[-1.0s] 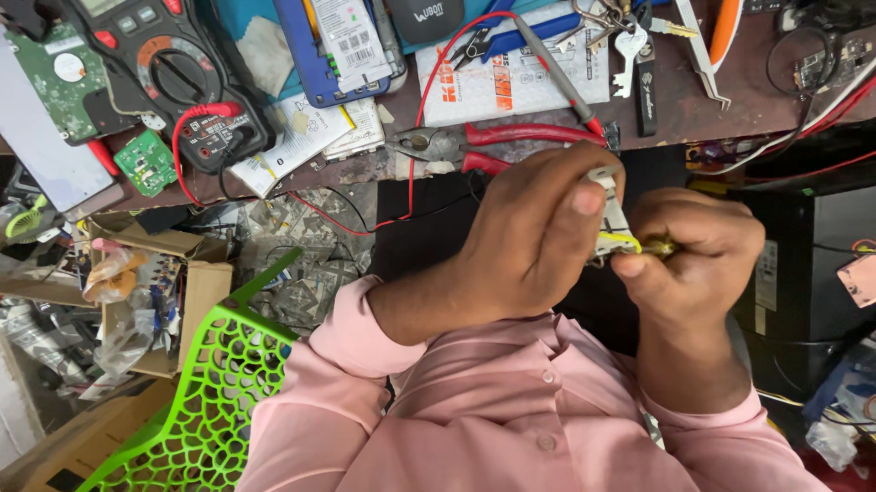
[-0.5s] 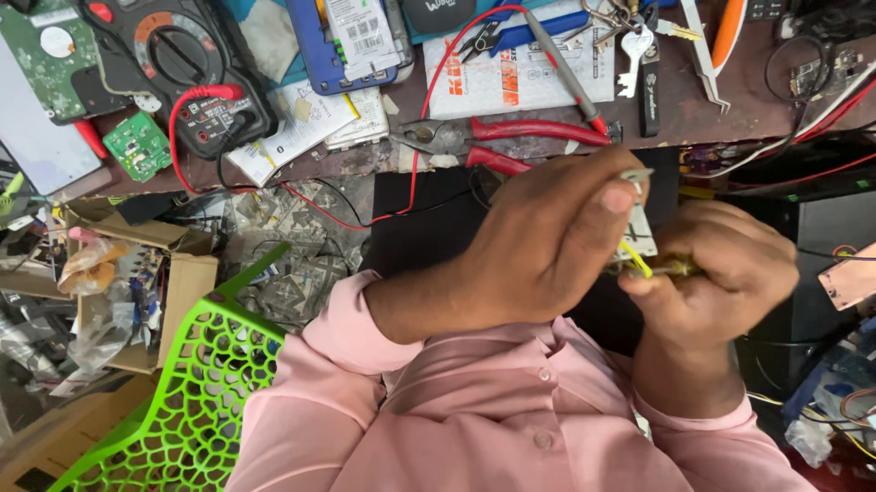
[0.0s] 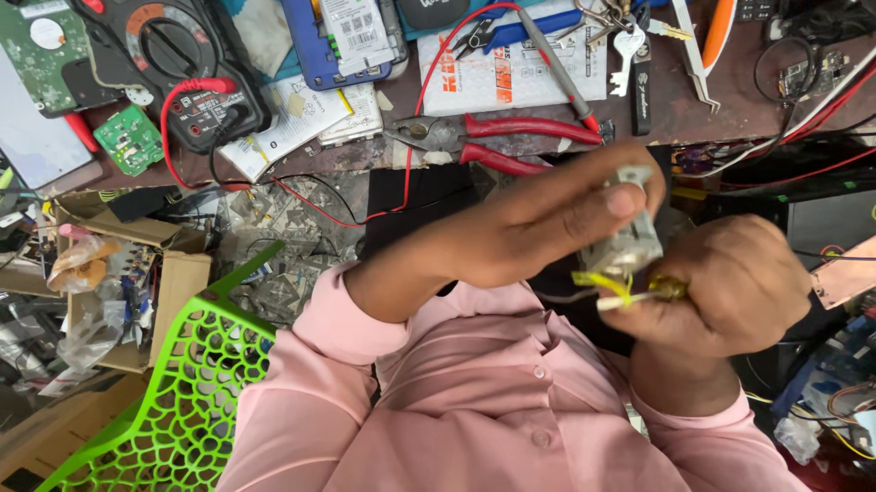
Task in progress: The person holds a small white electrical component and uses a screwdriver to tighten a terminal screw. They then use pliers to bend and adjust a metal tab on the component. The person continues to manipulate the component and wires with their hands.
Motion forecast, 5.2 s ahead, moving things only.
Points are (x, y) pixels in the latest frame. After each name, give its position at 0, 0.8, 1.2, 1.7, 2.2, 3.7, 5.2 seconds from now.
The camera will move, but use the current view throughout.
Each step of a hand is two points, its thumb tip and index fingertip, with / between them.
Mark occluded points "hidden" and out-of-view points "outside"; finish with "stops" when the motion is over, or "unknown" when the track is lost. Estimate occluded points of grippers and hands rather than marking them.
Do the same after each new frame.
small white and metal electrical component with wire: (624, 230) (610, 190) (576, 161) (573, 168) (545, 157) (289, 146) (223, 153)
yellow-handled screwdriver: (667, 288) (623, 241) (561, 261) (562, 235) (566, 238) (542, 288) (537, 279)
left hand: (630, 193)/(643, 217) (586, 120)/(626, 180) (551, 93)/(591, 151) (547, 113)/(577, 146) (507, 95)/(558, 150) (196, 47)/(318, 121) (167, 51)/(242, 132)
right hand: (597, 286)/(669, 257) (584, 248)/(643, 216) (523, 265)/(574, 241) (526, 249)/(568, 228) (536, 255)/(566, 232) (472, 287)/(481, 234) (519, 269)/(515, 255)

